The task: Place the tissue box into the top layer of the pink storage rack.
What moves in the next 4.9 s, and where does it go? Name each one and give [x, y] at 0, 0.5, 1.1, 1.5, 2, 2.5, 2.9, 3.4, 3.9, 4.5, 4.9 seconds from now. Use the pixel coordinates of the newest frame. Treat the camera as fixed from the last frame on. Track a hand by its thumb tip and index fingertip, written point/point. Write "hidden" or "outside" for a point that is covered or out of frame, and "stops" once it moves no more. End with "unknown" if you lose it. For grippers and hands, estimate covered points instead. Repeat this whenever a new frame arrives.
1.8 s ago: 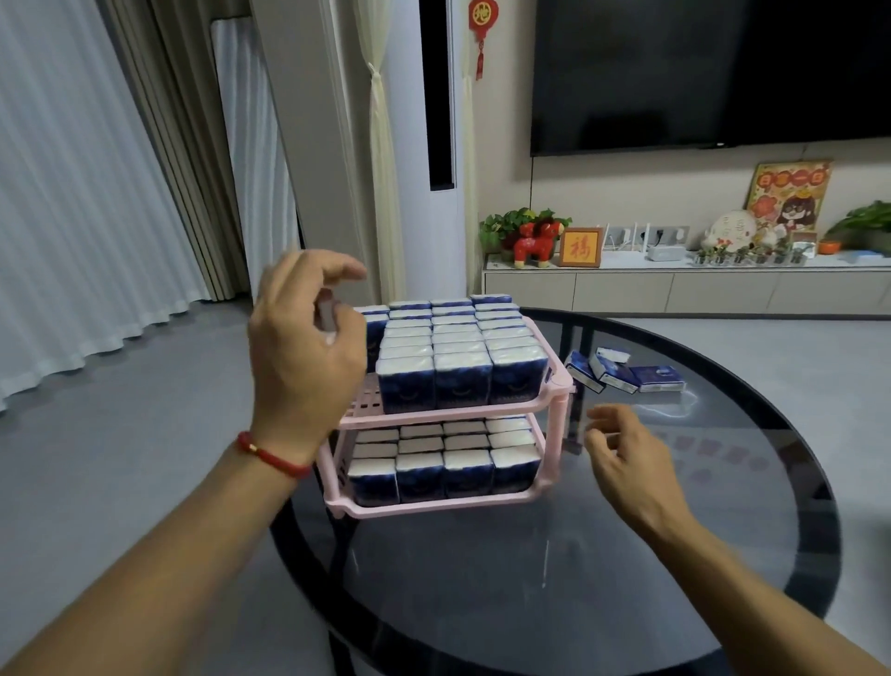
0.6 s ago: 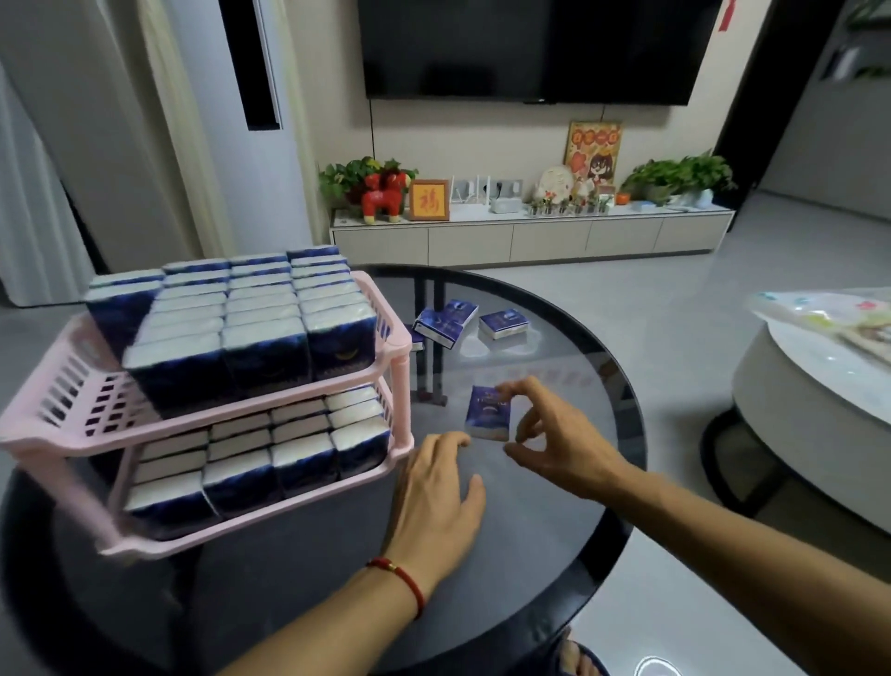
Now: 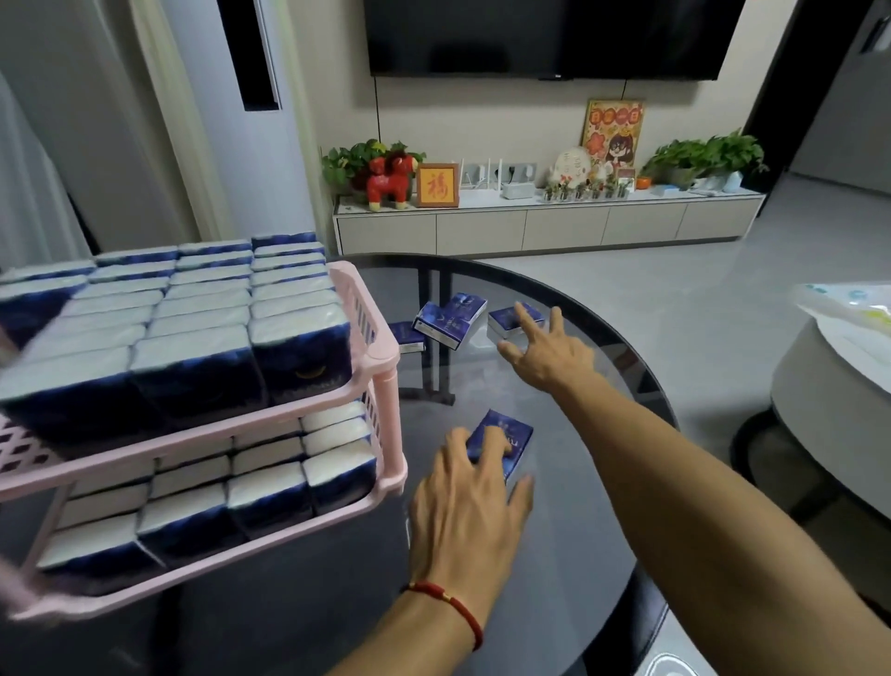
blue and white tissue pack: [503, 439] [520, 509] [333, 623] [283, 606] outside outside [21, 310] [38, 310] [57, 300] [20, 302] [20, 302]
blue and white tissue pack: [511, 319] [565, 405] [400, 653] [293, 671] outside outside [27, 362] [25, 362] [42, 346] outside outside
left hand: [528, 470]/[505, 443] [503, 543]/[501, 453] [375, 638]/[352, 503] [310, 663]/[310, 548] outside outside [39, 385]/[43, 277] [56, 379]/[68, 283] [90, 377]/[82, 280] [4, 573]/[80, 539] [459, 528]/[487, 505]
right hand: [502, 338]/[518, 302] [565, 435]/[563, 372] [429, 624]/[351, 543] [321, 641]/[301, 552] [272, 538]/[250, 501] [294, 545]/[240, 526] [316, 517]/[267, 498] [374, 435]/[381, 387] [375, 412]/[377, 380] [479, 461]/[479, 409] [450, 381]/[452, 319]

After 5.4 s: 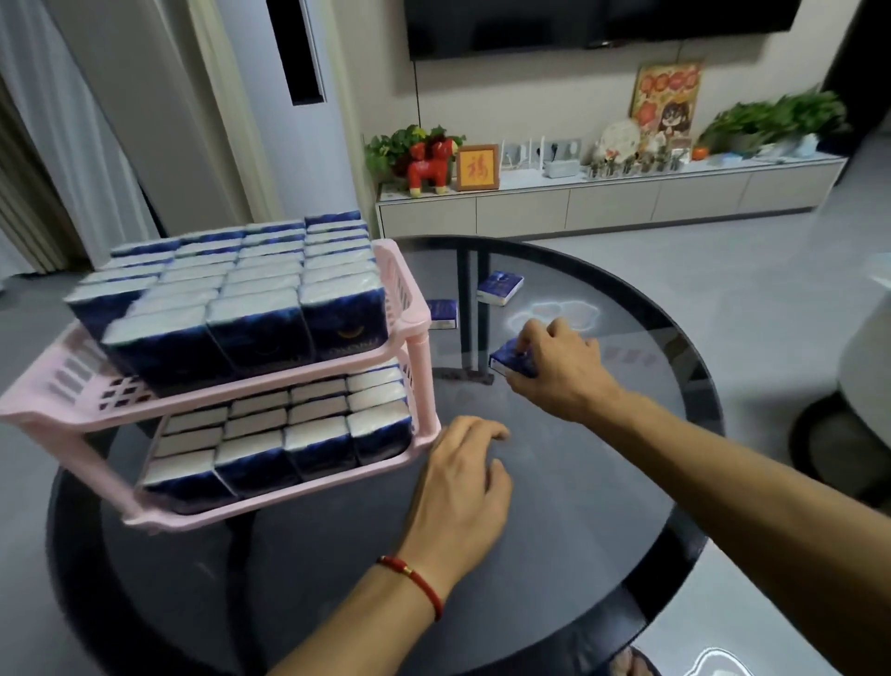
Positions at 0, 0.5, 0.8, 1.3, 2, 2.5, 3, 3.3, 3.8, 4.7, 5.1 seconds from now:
blue and white tissue pack: [512, 361] [505, 436] [503, 415] [516, 443] [353, 522] [282, 541] outside [72, 285] [103, 298] stops
blue and white tissue pack: [500, 287] [500, 287] [500, 287] [543, 381] [369, 570] [288, 592] outside [80, 345] [96, 349] stops
left hand: [496, 460]/[509, 436] [495, 413]/[492, 397] [505, 417]/[500, 389] [514, 434]/[499, 398] [386, 567]/[361, 473] [317, 584]/[311, 464] outside [87, 341]/[98, 261] [137, 377]/[134, 230] [149, 380]/[173, 238] [152, 381]/[165, 233]
right hand: [509, 371]/[523, 347] [525, 368]/[519, 355] [487, 311]/[498, 275] [532, 406]/[554, 380] [389, 602]/[370, 466] [321, 584]/[304, 484] [291, 485]/[250, 450] [295, 487]/[238, 461] [217, 265]/[221, 217] [144, 260]/[187, 219] [119, 249]/[156, 219]

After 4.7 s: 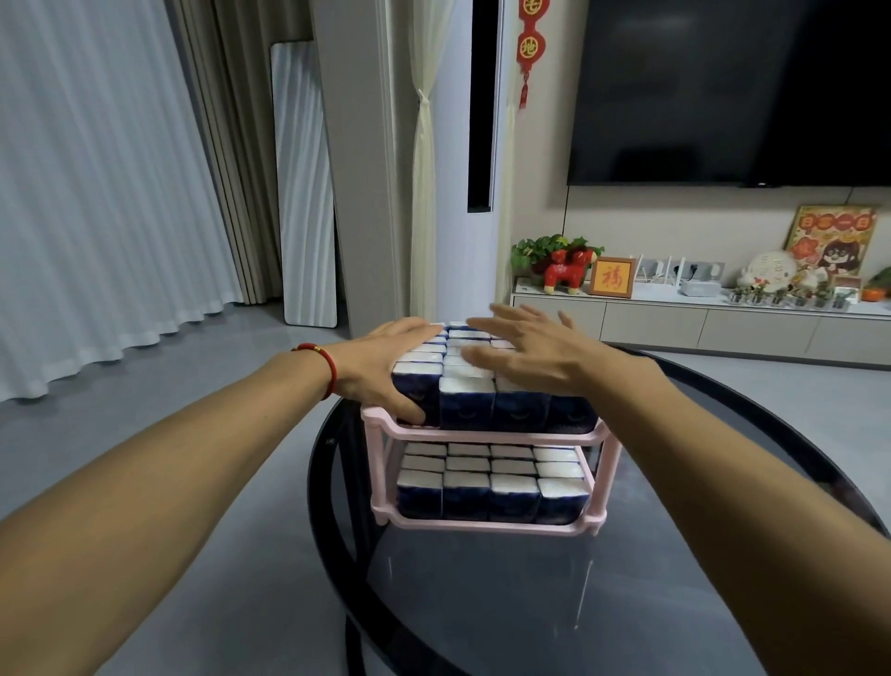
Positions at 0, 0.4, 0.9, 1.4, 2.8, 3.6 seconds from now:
blue and white tissue pack: [608, 412] [608, 412] [608, 412] [608, 412] [401, 375] [414, 397]
left hand: [423, 418]/[445, 326] [423, 419]/[442, 322] [451, 384]/[440, 320] [572, 587]/[595, 571] [379, 382]/[406, 342] [403, 407]/[416, 367]
right hand: [464, 347]/[466, 318] [473, 344]/[464, 320] [679, 431]/[668, 421] [580, 440]/[597, 402] [540, 559]/[538, 513] [491, 433]/[497, 367]

